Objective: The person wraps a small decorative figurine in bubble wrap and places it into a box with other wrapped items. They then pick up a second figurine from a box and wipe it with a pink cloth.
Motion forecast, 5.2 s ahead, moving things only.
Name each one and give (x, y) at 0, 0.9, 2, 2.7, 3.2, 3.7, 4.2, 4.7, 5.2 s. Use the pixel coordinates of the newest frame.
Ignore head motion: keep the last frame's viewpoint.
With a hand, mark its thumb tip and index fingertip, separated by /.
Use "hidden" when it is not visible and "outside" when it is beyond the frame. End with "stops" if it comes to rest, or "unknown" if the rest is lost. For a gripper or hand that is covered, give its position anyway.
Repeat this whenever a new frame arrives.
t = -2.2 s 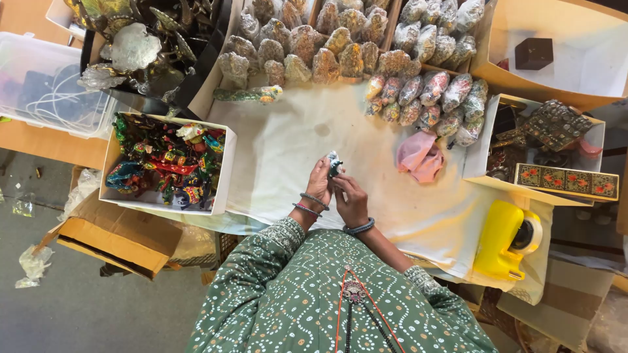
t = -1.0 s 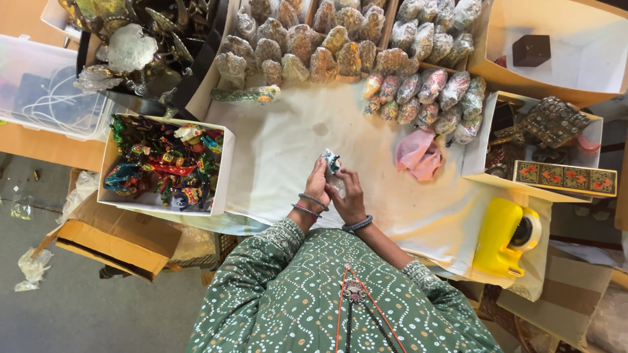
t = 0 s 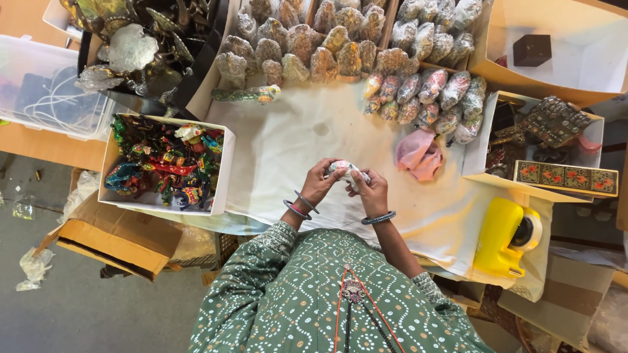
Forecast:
small teal painted figurine: (342, 171) (346, 173) (352, 167) (342, 157) (341, 152) (343, 152) (344, 152) (341, 153) (349, 154)
piece of clear bubble wrap: (346, 172) (353, 176) (353, 156) (349, 156) (352, 153) (353, 162) (354, 157) (343, 151) (361, 157)
left hand: (343, 171)/(343, 163) (344, 168)/(346, 163) (347, 163)/(342, 158) (345, 156)/(334, 141) (344, 155)/(338, 146) (350, 158)/(339, 150) (350, 156)/(339, 153) (353, 159)/(339, 152) (350, 163)/(341, 155)
right hand: (355, 172)/(353, 174) (363, 171)/(363, 161) (367, 162)/(367, 160) (356, 154)/(355, 136) (357, 125)/(359, 120) (344, 132)/(341, 129) (357, 151)/(359, 127) (350, 156)/(347, 149) (374, 158)/(379, 150)

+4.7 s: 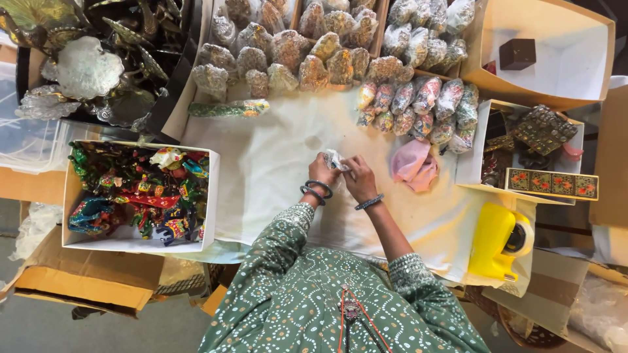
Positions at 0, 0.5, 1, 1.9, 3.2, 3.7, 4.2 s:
piece of clear bubble wrap: (335, 161) (352, 163) (351, 163) (348, 155) (339, 164) stops
left hand: (344, 167)/(328, 159) (341, 171)/(331, 161) (339, 169)/(330, 161) (335, 132)/(333, 129) (337, 182)/(329, 179) (334, 172)/(327, 164) (332, 172)/(326, 164)
right hand: (343, 169)/(341, 161) (366, 163)/(370, 154) (360, 161)/(384, 146) (365, 155)/(366, 150) (351, 185)/(346, 171) (352, 171)/(354, 164) (343, 164)/(352, 159)

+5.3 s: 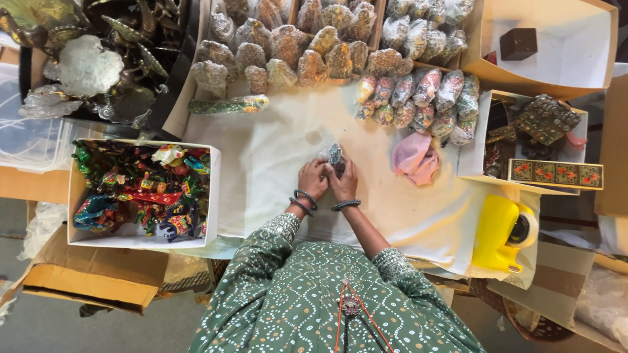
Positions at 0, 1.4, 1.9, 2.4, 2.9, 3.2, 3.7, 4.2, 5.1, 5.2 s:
piece of clear bubble wrap: (334, 156) (326, 162) (325, 165) (325, 160) (328, 162) (325, 163) (343, 162) (338, 164) stops
left hand: (326, 172)/(329, 166) (322, 161)/(326, 160) (322, 160)/(324, 158) (325, 164)/(322, 157) (322, 163)/(322, 156) (313, 158)/(326, 155) (334, 159)/(344, 165) (330, 156)/(347, 158) (325, 156)/(330, 153) (325, 156)/(331, 151)
right hand: (327, 164)/(341, 155) (332, 169)/(332, 167) (339, 163)/(344, 149) (327, 170)/(330, 162) (330, 166)/(332, 166) (326, 170)/(319, 164) (340, 170)/(337, 165) (337, 169)/(346, 144) (336, 175)/(345, 156) (334, 179)/(348, 156)

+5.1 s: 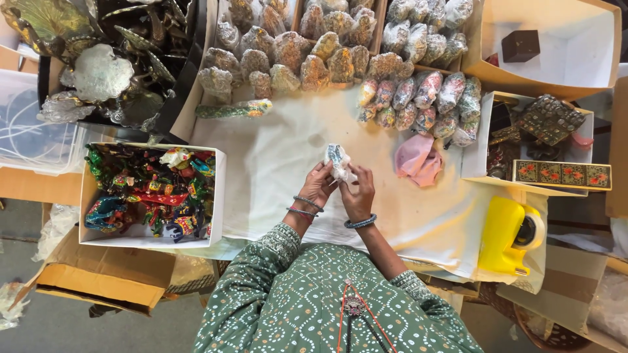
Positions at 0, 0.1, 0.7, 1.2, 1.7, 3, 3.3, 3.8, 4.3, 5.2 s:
small teal painted figurine: (337, 159) (336, 158) (334, 161) (333, 162) (331, 162) (328, 162) (328, 162) (322, 168) (324, 170) (327, 170)
piece of clear bubble wrap: (339, 165) (341, 168) (334, 167) (333, 169) (331, 168) (333, 167) (332, 167) (330, 172) (331, 174) (340, 177)
right hand: (341, 181)/(350, 162) (339, 184)/(352, 162) (341, 169)/(344, 162) (340, 167)/(342, 165) (333, 170)/(338, 161) (348, 168)/(344, 160) (338, 173)/(342, 160) (334, 180)/(336, 168) (333, 180)/(333, 170) (350, 192)/(354, 168)

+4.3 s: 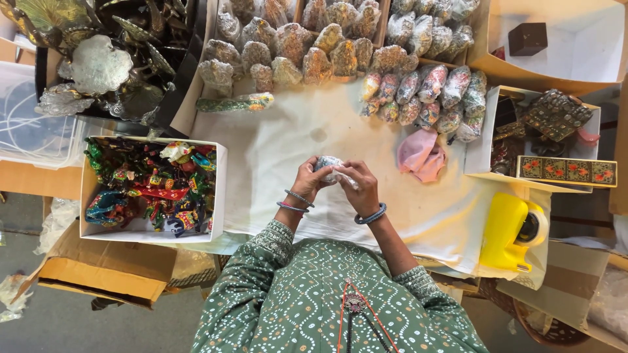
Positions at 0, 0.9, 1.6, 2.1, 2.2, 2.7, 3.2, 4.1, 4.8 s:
small teal painted figurine: (328, 167) (330, 167) (337, 173) (327, 168) (328, 170) (335, 178) (350, 172) (346, 177) (346, 176)
piece of clear bubble wrap: (335, 171) (344, 174) (347, 174) (345, 172) (341, 173) (346, 183) (348, 175) (350, 178) (355, 174)
left hand: (332, 166)/(331, 159) (335, 170)/(335, 159) (345, 184)/(342, 167) (336, 173)/(332, 161) (339, 175)/(335, 165) (334, 189)/(341, 173) (351, 184)/(349, 162) (345, 175)/(348, 169) (346, 179)/(348, 175)
right hand: (337, 177)/(337, 167) (354, 189)/(358, 165) (358, 172)/(363, 168) (358, 190)/(361, 174) (346, 188)/(350, 168) (350, 192)/(354, 180) (353, 182)/(355, 177) (352, 184)/(360, 162) (360, 180)/(365, 155)

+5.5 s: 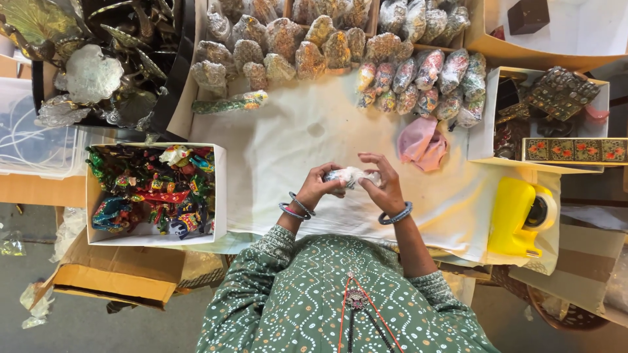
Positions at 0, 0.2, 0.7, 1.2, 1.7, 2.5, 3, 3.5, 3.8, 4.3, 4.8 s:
small teal painted figurine: (345, 177) (345, 179) (340, 173) (340, 170) (333, 144) (332, 141) (335, 149) (341, 155) (339, 154) (336, 155) (330, 154)
piece of clear bubble wrap: (351, 177) (350, 178) (341, 173) (342, 170) (338, 147) (334, 142) (337, 150) (346, 156) stops
left hand: (343, 182)/(346, 173) (342, 182)/(345, 176) (343, 177)/(342, 154) (339, 177)/(345, 154) (339, 150)/(337, 131) (335, 145)/(334, 132) (334, 144)/(330, 134) (343, 161)/(344, 148) (341, 157)/(338, 147) (342, 159)/(336, 147) (334, 162)/(334, 146)
right hand: (359, 176)/(362, 160) (349, 182)/(345, 166) (354, 176)/(354, 174) (358, 177)/(352, 172) (353, 149)/(352, 145) (338, 162)/(343, 146) (342, 163)/(342, 149) (350, 152)/(353, 150) (344, 160)/(346, 145) (347, 156)/(347, 149) (371, 150)/(377, 134)

